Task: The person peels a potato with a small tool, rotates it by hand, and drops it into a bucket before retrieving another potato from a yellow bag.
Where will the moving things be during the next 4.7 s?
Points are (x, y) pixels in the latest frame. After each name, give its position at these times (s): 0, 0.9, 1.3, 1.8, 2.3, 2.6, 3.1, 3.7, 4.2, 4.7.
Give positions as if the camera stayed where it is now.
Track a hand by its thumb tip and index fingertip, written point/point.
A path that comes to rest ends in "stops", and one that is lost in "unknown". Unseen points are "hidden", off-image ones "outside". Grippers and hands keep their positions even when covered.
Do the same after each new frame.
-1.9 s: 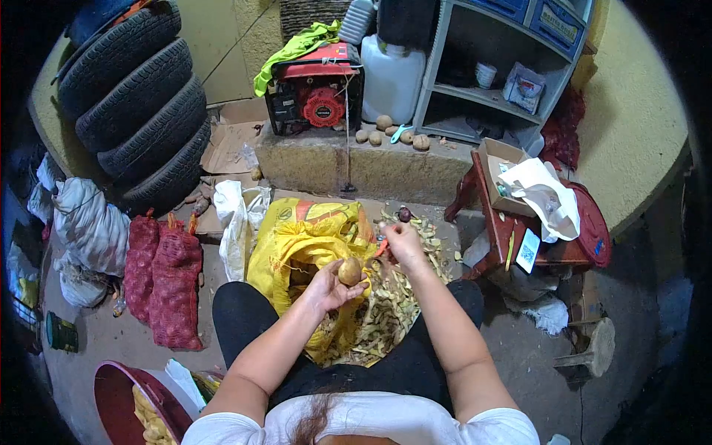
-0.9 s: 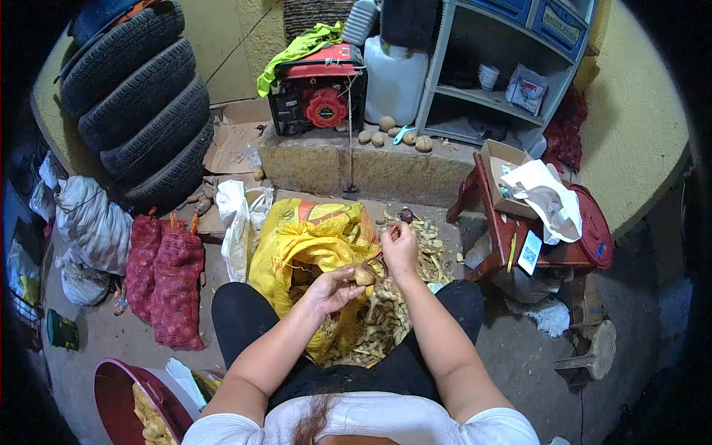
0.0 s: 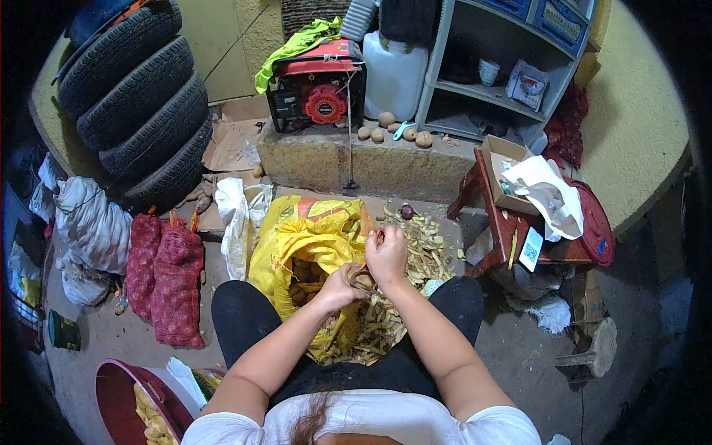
potato: (360, 279) (367, 274) (352, 277) (351, 278) (359, 290) (352, 283) (340, 270) (364, 279) (357, 280) (366, 287)
red-orange vegetable peeler: (370, 256) (387, 248) (373, 254) (368, 257) (375, 257) (385, 255) (384, 264) (372, 256) (385, 249) (370, 255)
left hand: (369, 296)/(362, 269) (370, 292)/(363, 268) (357, 286)/(355, 275) (368, 291)/(361, 272) (368, 311)/(368, 280) (364, 302)/(356, 271) (352, 287)/(350, 262) (364, 294)/(365, 270) (368, 295)/(361, 270) (376, 304)/(373, 279)
right hand: (374, 234)/(382, 232) (393, 228)/(398, 230) (388, 228)/(394, 230) (384, 229)/(391, 230) (390, 230)/(395, 234) (389, 231)/(393, 233) (381, 245)/(384, 241) (380, 234)/(398, 219) (392, 230)/(402, 222) (369, 241)/(380, 224)

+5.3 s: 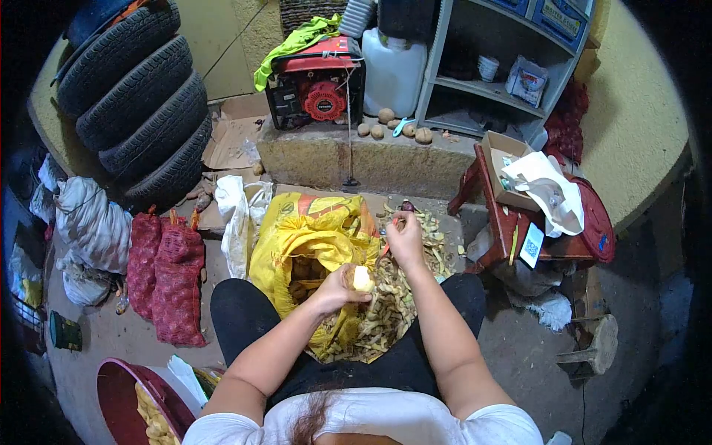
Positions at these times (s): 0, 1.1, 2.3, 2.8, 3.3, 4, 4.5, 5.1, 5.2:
potato: (359, 279) (350, 264) (362, 281) (365, 285) (354, 276) (361, 277) (361, 280) stops
red-orange vegetable peeler: (386, 247) (382, 265) (365, 255) (375, 248) (398, 238) (370, 255) (382, 248) (374, 254) (394, 240)
left hand: (370, 297)/(365, 271) (350, 271)/(355, 255) (371, 295)/(364, 270) (374, 299)/(366, 272) (370, 292)/(357, 265) (372, 296)/(372, 264) (372, 299)/(368, 270) (371, 299)/(367, 274) (371, 302)/(368, 279)
right hand: (389, 226)/(398, 217) (370, 250)/(361, 249) (366, 235)/(378, 217) (377, 231)/(388, 222) (406, 220)/(416, 216) (377, 232)/(391, 218) (386, 226)/(398, 219) (385, 228)/(398, 217) (400, 221)/(411, 215)

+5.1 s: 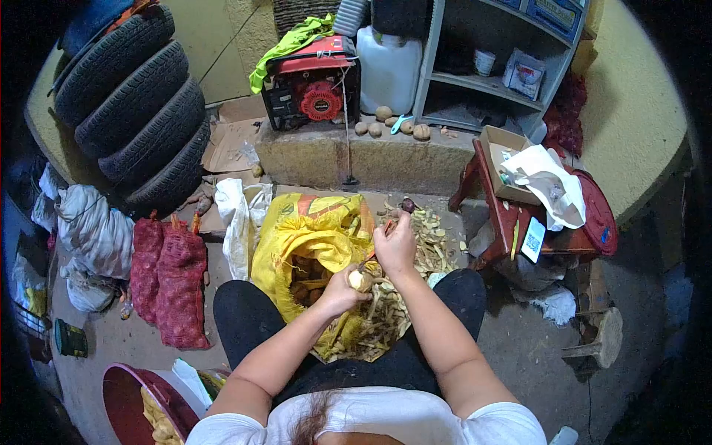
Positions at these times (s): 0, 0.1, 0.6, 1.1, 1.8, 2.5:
potato: (359, 280) (360, 284) (355, 277) (354, 274) (203, 272) hidden
red-orange vegetable peeler: (373, 253) (393, 238) (371, 251) (371, 253) (403, 237) (401, 253)
left hand: (371, 298)/(366, 273) (371, 301)/(368, 278) (365, 287)/(354, 268) (372, 289)/(361, 266) (223, 285)/(207, 262) (115, 362)/(98, 354)
right hand: (383, 227)/(396, 215) (398, 219)/(409, 213) (379, 225)/(391, 219) (384, 224)/(397, 213) (412, 214)/(422, 204) (404, 224)/(409, 221)

